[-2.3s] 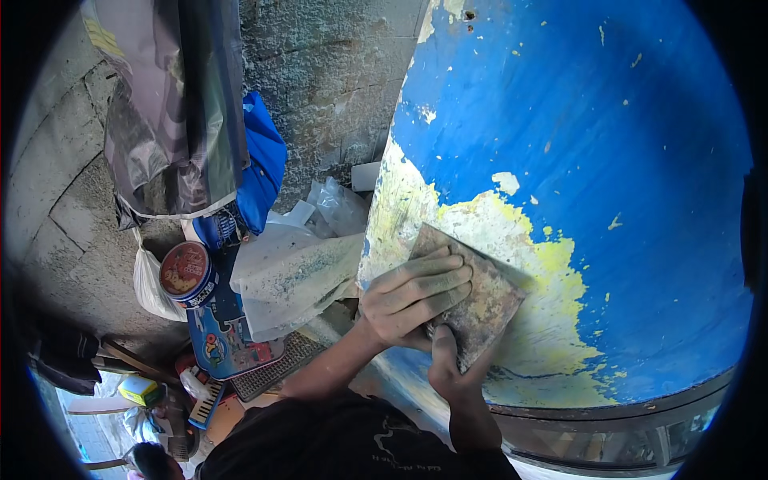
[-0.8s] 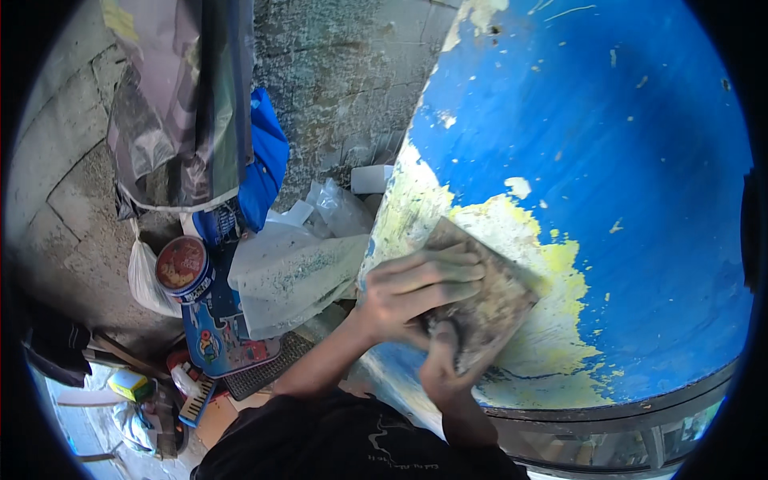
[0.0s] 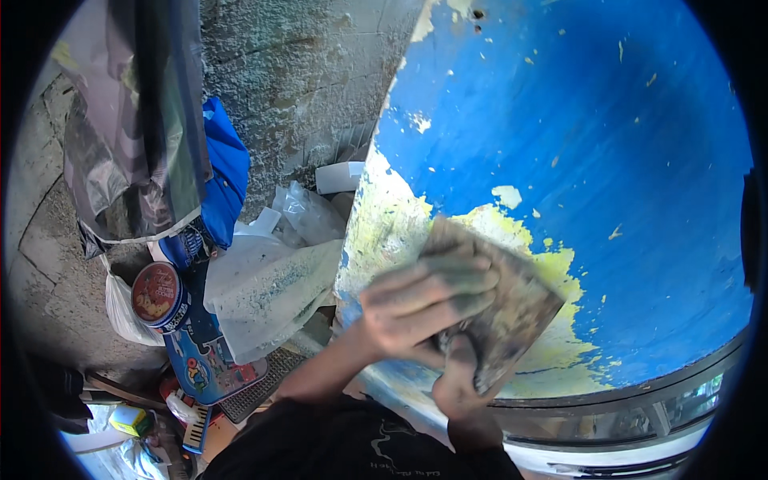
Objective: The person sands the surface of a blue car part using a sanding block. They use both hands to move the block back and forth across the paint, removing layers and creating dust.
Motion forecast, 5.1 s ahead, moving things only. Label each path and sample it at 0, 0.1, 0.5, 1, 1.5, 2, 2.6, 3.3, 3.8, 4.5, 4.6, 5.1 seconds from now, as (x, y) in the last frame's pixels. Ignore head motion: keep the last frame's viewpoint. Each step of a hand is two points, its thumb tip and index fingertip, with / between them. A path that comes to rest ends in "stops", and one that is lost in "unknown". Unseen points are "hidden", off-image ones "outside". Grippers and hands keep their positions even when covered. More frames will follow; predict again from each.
rusty rectangular metal scraper plate: (486, 302) (479, 302) (478, 287) (465, 303) (466, 298) (467, 279) (449, 288) (443, 240) (435, 243) (431, 274) (421, 229) (424, 251)
left hand: (487, 348)/(486, 290) (483, 345)/(484, 293) (464, 331)/(473, 279) (459, 332)/(464, 287) (451, 341)/(461, 290) (468, 322)/(470, 274) (447, 310)/(448, 270) (444, 269)/(432, 228) (428, 259)/(417, 231) (431, 285)/(424, 253) (415, 260)/(400, 230) (415, 251)/(404, 230)
right hand: (455, 349)/(502, 288) (441, 355)/(487, 293) (444, 345)/(478, 289) (415, 349)/(418, 297) (423, 343)/(471, 281) (418, 339)/(465, 271) (406, 320)/(488, 270) (425, 288)/(470, 237) (419, 268)/(449, 215) (409, 265)/(439, 211) (418, 266)/(434, 217) (414, 259)/(408, 238)

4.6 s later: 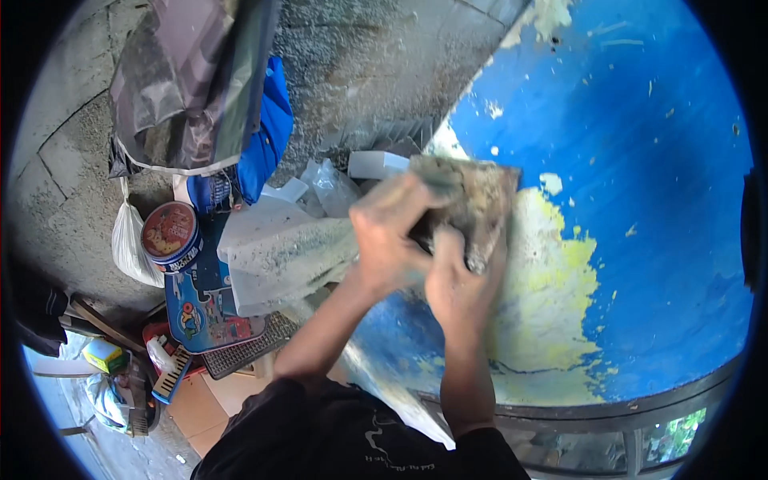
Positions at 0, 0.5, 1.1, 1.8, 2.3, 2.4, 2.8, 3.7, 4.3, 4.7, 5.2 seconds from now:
rusty rectangular metal scraper plate: (463, 211) (461, 231) (456, 205) (439, 289) (474, 286) (478, 279) (470, 242) (474, 267) (461, 277) (463, 249) (449, 229)
left hand: (450, 239)/(445, 207) (451, 232)/(448, 208) (448, 213)/(442, 191) (437, 304)/(456, 268) (458, 300)/(484, 265) (455, 284)/(487, 253) (455, 264)/(474, 225) (461, 276)/(481, 244) (449, 286)/(467, 252) (441, 271)/(465, 225) (444, 239)/(454, 204)
right hand: (455, 242)/(476, 202) (454, 235)/(449, 217) (455, 209)/(446, 191) (413, 321)/(435, 276) (455, 296)/(476, 262) (471, 281)/(481, 254) (472, 251)/(478, 234) (476, 268)/(486, 245) (447, 280)/(471, 258) (450, 256)/(468, 237) (441, 237)/(461, 208)

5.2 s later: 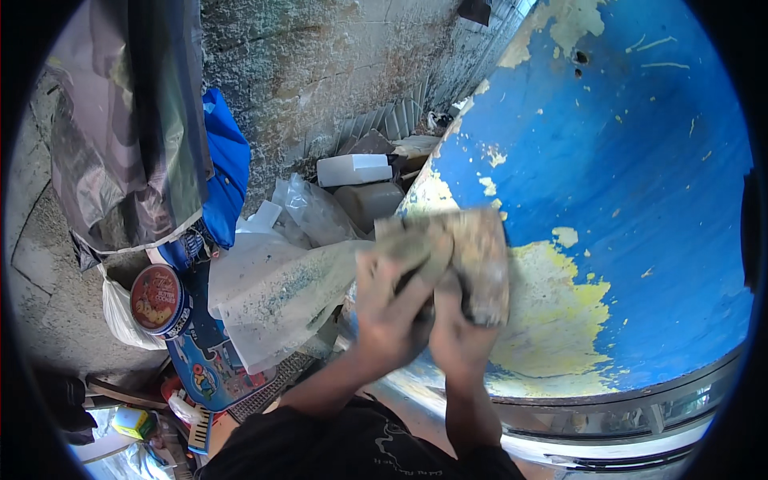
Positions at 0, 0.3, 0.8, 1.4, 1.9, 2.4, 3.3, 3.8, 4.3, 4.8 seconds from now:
rusty rectangular metal scraper plate: (446, 266) (439, 267) (435, 279) (461, 255) (472, 269) (472, 274) (476, 305) (481, 250) (360, 271) (346, 251)
left hand: (442, 276)/(448, 241) (434, 282)/(441, 251) (428, 285)/(439, 243) (451, 265)/(460, 224) (461, 270)/(477, 234) (462, 274)/(475, 242) (472, 311)/(494, 280) (461, 280)/(478, 251) (362, 282)/(358, 255) (337, 252)/(331, 239)
right hand: (439, 276)/(455, 238) (430, 277)/(445, 242) (421, 276)/(445, 246) (442, 257)/(472, 222) (453, 257)/(480, 226) (441, 273)/(471, 238) (456, 302)/(504, 262) (416, 279)/(458, 229) (338, 312)/(360, 264) (392, 380)/(389, 368)

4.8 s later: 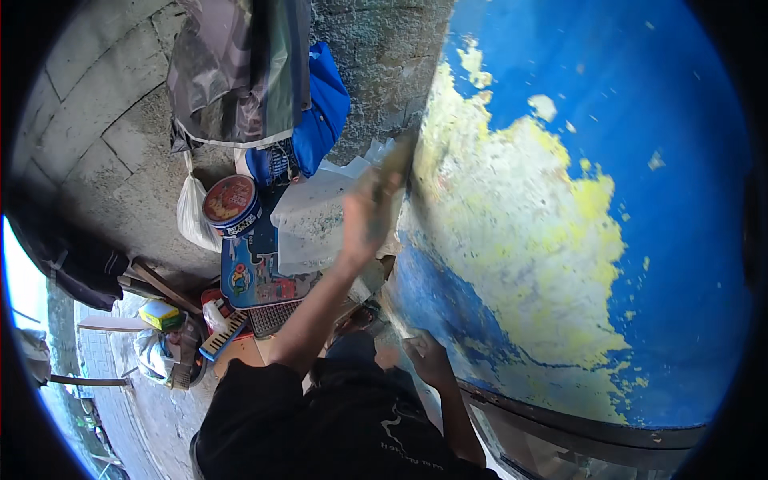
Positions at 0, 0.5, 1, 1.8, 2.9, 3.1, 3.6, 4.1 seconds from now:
rusty rectangular metal scraper plate: (394, 174) (357, 181) (434, 285) (437, 284) (480, 296) (505, 314) (537, 369) (553, 366)
left hand: (384, 171)/(384, 161) (402, 192)/(411, 155) (420, 303)/(440, 264) (417, 243)/(423, 232) (463, 250)/(470, 229) (459, 325)/(471, 261) (518, 367)/(550, 352) (537, 366)/(560, 349)
right hand: (407, 339)/(411, 328) (424, 322)/(426, 305) (423, 284)/(445, 259) (495, 333)/(482, 281) (463, 312)/(494, 282) (499, 323)/(521, 304) (552, 382)/(550, 366) (567, 378)/(569, 356)

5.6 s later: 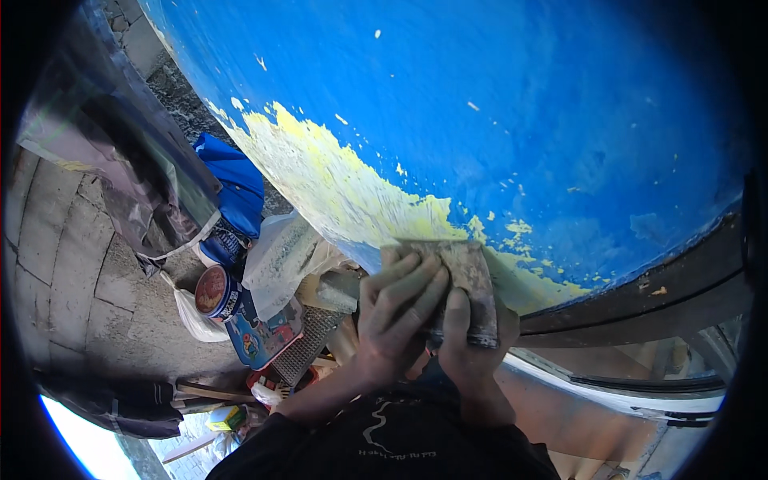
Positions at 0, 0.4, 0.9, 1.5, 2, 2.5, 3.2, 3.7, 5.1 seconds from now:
rusty rectangular metal scraper plate: (444, 292) (452, 314) (447, 303) (432, 284) (429, 270) (427, 265) (420, 240) (477, 322) (500, 321)
left hand: (436, 311)/(443, 273) (447, 318)/(447, 282) (437, 315)/(444, 276) (420, 299)/(434, 263) (419, 294)/(428, 254) (422, 284)/(422, 244) (416, 276)/(412, 240) (473, 329)/(481, 306) (491, 324)/(507, 290)
right hand: (447, 301)/(457, 287) (449, 308)/(460, 282) (442, 293)/(447, 287) (436, 296)/(439, 275) (435, 291)/(441, 269) (428, 270)/(431, 257) (415, 276)/(432, 229) (480, 328)/(488, 303) (504, 325)/(510, 293)

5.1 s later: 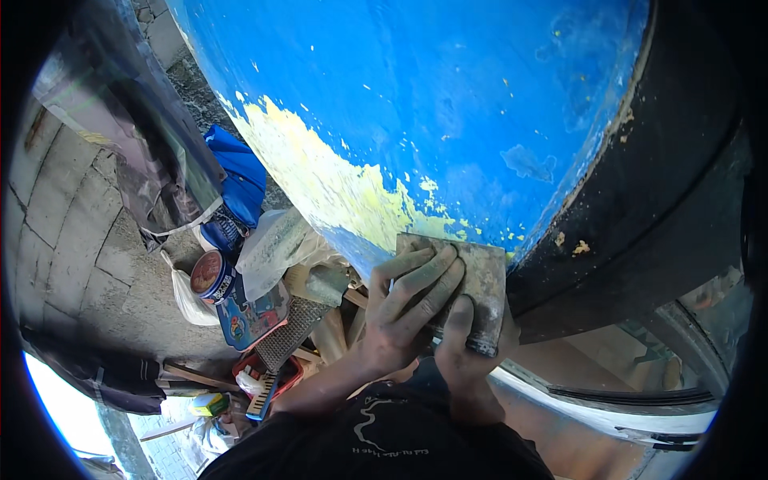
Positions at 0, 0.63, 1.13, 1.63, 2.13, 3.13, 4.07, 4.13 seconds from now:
rusty rectangular metal scraper plate: (451, 292) (464, 289) (460, 272) (462, 274) (473, 264) (458, 237) (455, 269) (455, 300)
left hand: (445, 296)/(455, 258) (444, 309)/(461, 268) (453, 288)/(459, 254) (460, 284)/(461, 253) (458, 280)/(468, 240) (452, 261)/(458, 216) (446, 293)/(454, 253) (445, 311)/(452, 274)
right hand: (454, 295)/(465, 268) (441, 312)/(464, 275) (462, 294)/(480, 265) (463, 288)/(482, 260) (471, 281)/(501, 253) (446, 261)/(482, 215) (460, 277)/(473, 248) (457, 301)/(467, 275)

